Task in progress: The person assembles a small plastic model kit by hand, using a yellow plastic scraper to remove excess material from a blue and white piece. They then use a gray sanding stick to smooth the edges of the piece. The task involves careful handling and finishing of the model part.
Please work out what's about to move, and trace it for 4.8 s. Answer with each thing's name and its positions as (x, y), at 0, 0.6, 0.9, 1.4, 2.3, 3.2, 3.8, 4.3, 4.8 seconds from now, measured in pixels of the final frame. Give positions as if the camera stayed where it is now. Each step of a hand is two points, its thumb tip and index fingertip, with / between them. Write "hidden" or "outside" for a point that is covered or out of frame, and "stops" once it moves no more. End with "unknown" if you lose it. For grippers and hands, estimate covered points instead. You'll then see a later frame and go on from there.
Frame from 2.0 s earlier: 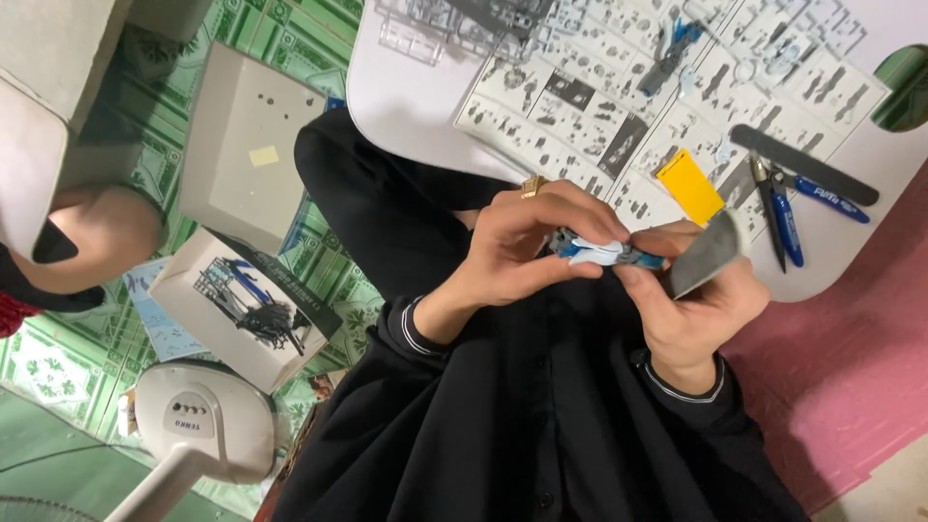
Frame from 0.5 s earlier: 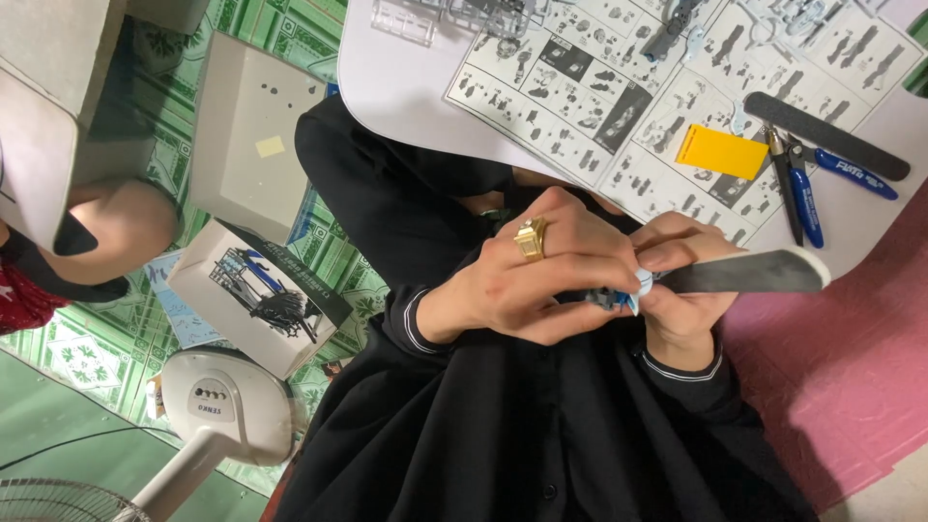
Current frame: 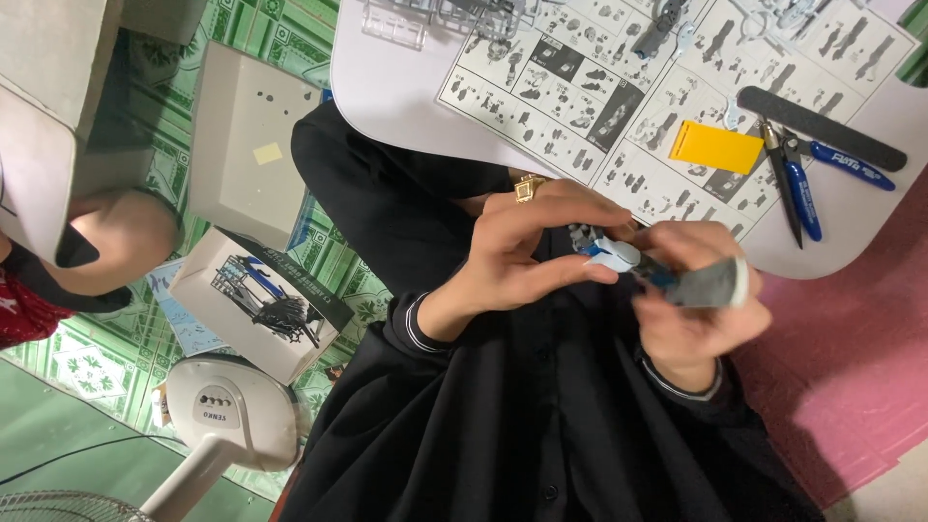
blue and white model part: (618, 257) (619, 250) (617, 245) (621, 233) (622, 214) (613, 208) (603, 211) (600, 208) (606, 235)
gray sanding stick with white edge: (705, 286) (669, 268) (658, 266) (652, 242) (641, 209) (627, 194) (619, 192) (616, 200) (720, 237)
left hand: (608, 282)/(619, 216) (611, 271)/(624, 178) (615, 267)/(622, 172) (623, 256)/(628, 163) (624, 241)/(616, 155) (615, 236)/(611, 166) (605, 236)/(600, 167) (609, 233)/(603, 164) (590, 255)/(594, 198)
right hand: (637, 283)/(668, 244) (663, 296)/(696, 240) (658, 297)/(685, 244) (655, 286)/(670, 234) (644, 255)/(655, 203) (635, 240)/(643, 189) (626, 238)/(627, 196) (624, 241)/(624, 204) (697, 280)/(741, 227)

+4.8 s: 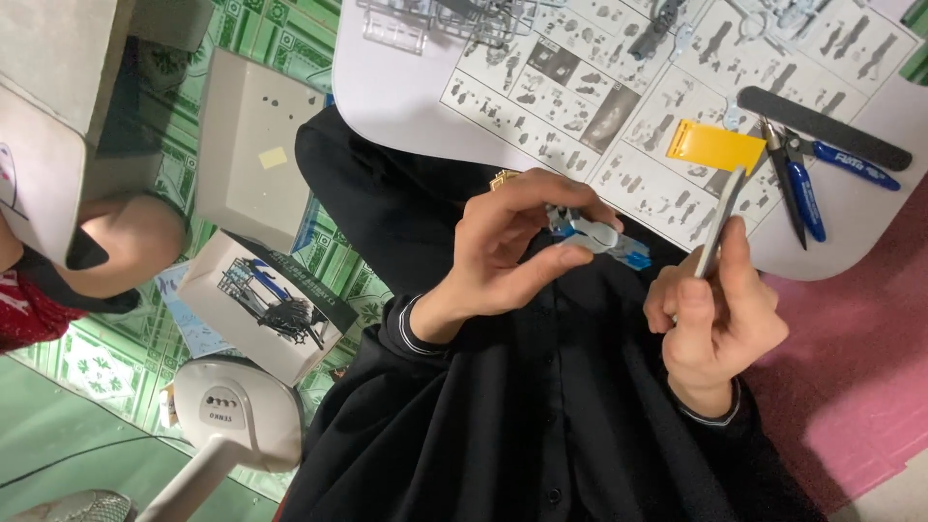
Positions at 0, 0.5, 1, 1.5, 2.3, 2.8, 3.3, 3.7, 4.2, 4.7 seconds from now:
blue and white model part: (597, 238) (614, 264) (611, 273) (612, 268) (602, 265) (621, 228) (608, 224) (605, 209) stops
gray sanding stick with white edge: (715, 239) (719, 255) (702, 281) (654, 308) (635, 298) (672, 242) (640, 214) (639, 212) (636, 218) (634, 222)
left hand: (582, 257)/(585, 201) (605, 286)/(586, 248) (611, 305)/(589, 253) (595, 277)/(591, 230) (579, 271)/(586, 232) (596, 264)/(578, 238) (594, 240)/(593, 165) (590, 230)/(601, 179) (596, 236)/(599, 173) (594, 238)/(602, 180)
right hand: (692, 282)/(736, 228) (715, 272)/(728, 215) (689, 298)/(679, 270) (654, 308)/(662, 301) (635, 294)/(632, 287) (652, 273)/(697, 192) (643, 226)/(674, 160) (637, 219)/(665, 162) (633, 224)/(641, 218) (630, 225)/(642, 232)

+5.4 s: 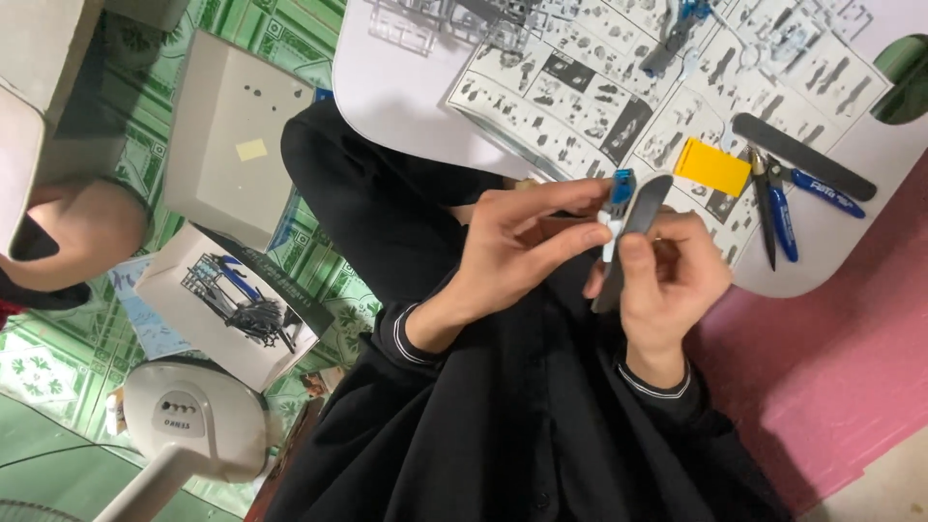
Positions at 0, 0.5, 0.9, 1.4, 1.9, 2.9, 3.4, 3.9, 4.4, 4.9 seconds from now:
blue and white model part: (616, 212) (614, 211) (611, 210) (611, 215) (611, 219) (597, 210) (618, 225) stops
gray sanding stick with white edge: (631, 242) (632, 241) (629, 240) (628, 245) (631, 234) (611, 237) (666, 242) (640, 250) stops
right hand: (605, 227)/(616, 245) (610, 227)/(616, 244) (608, 222)/(619, 247) (622, 235)/(610, 256) (620, 222)/(612, 257) (622, 217)/(613, 259) (675, 237)/(642, 263) (629, 249)/(628, 264) (632, 245)/(628, 273) (635, 247)/(627, 273)

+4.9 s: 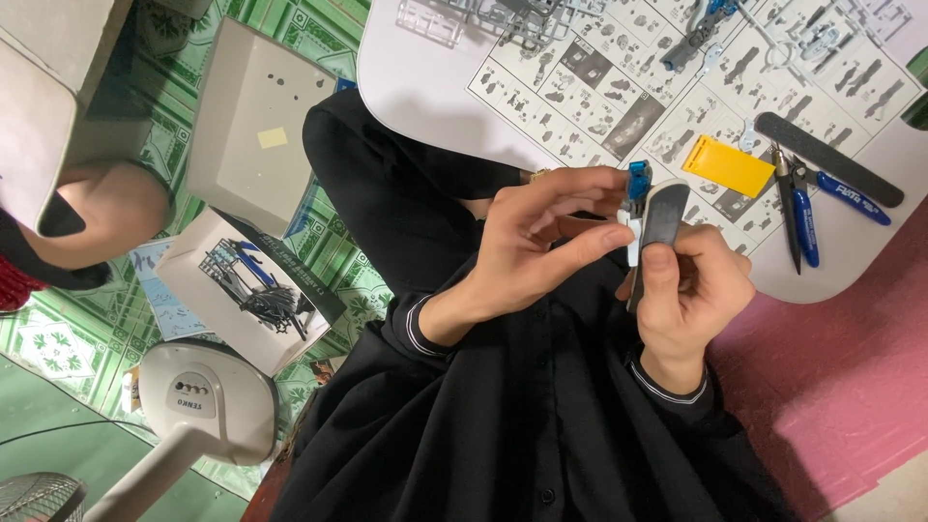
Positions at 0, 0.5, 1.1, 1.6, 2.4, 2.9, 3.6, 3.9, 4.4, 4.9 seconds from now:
blue and white model part: (635, 210) (629, 210) (625, 199) (625, 202) (636, 206) (631, 194) (634, 206) (631, 212) (649, 225) (643, 227)
gray sanding stick with white edge: (657, 242) (653, 231) (644, 221) (641, 225) (656, 211) (644, 219) (727, 211) (774, 187) (826, 139) (826, 139)
left hand: (624, 235)/(625, 172) (616, 235)/(618, 175) (615, 227)/(611, 162) (618, 226)/(617, 155) (625, 231)/(628, 157) (619, 219)/(623, 142) (616, 231)/(612, 137) (616, 233)/(619, 138) (626, 246)/(645, 151) (631, 253)/(633, 160)
right hand: (653, 237)/(643, 264) (641, 227)/(640, 256) (642, 213)/(636, 246) (643, 215)/(628, 247) (659, 210)/(653, 248) (649, 213)/(639, 253) (734, 212)/(706, 235) (776, 193)/(758, 184) (837, 122)/(886, 93) (653, 278)/(652, 238)

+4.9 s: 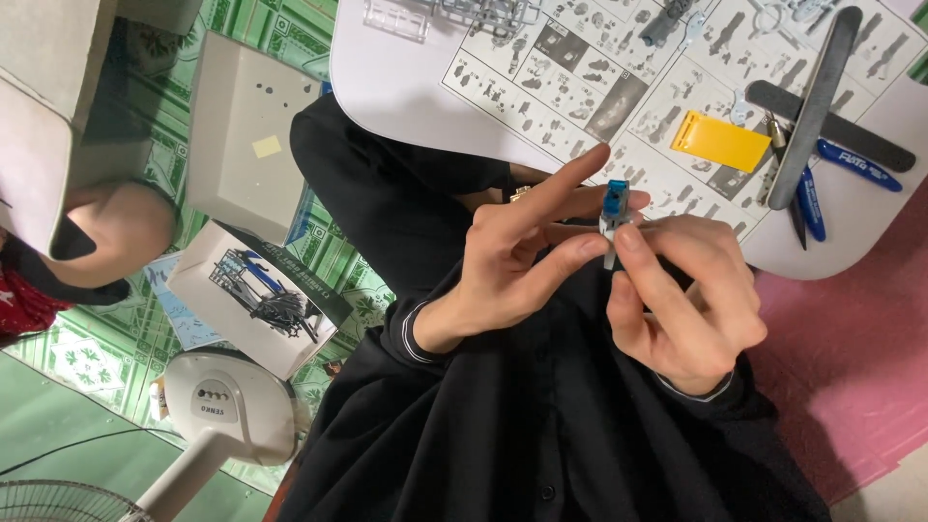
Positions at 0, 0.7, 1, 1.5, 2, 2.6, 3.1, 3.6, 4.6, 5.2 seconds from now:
blue and white model part: (613, 220) (610, 227) (592, 195) (608, 179) (620, 205) (622, 221) (603, 236) (608, 232) (561, 238) (565, 243)
left hand: (603, 248)/(597, 151) (597, 249)/(598, 159) (583, 217)/(586, 159) (599, 200)/(603, 154) (607, 215)/(619, 178) (615, 238)/(617, 206) (607, 256)/(606, 219) (609, 250)/(609, 213) (569, 255)/(561, 204) (580, 261)/(581, 224)
right hand: (628, 272)/(624, 230) (635, 288)/(633, 260) (618, 258)/(641, 203) (635, 237)/(627, 199) (785, 154)/(825, 134) (726, 258)/(727, 213) (627, 299)/(631, 278) (619, 297)/(623, 267) (585, 280)/(619, 247) (588, 245)/(596, 240)

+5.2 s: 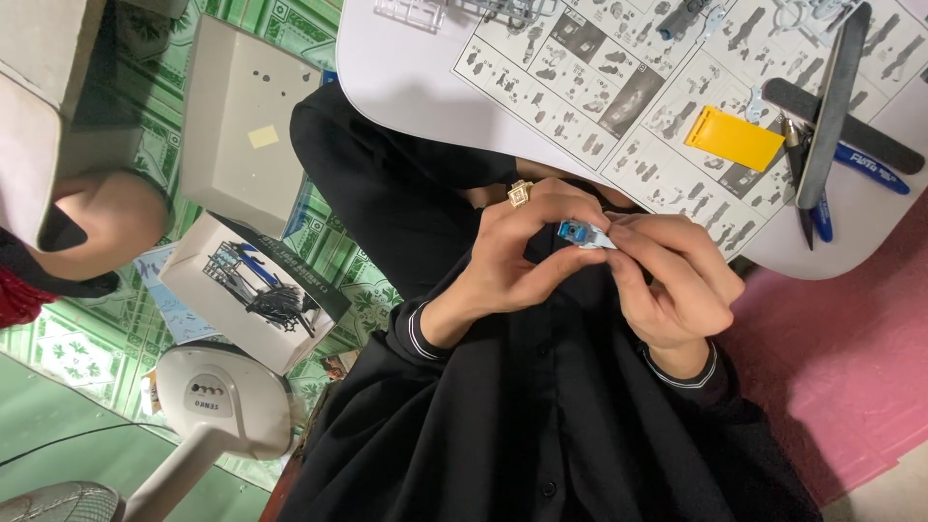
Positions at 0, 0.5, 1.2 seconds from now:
blue and white model part: (586, 236) (609, 214) (608, 185)
left hand: (602, 255)/(604, 217) (623, 232)/(624, 201) (624, 208)/(613, 187)
right hand: (610, 239)/(617, 233) (630, 221)/(630, 222) (621, 212)/(627, 204)

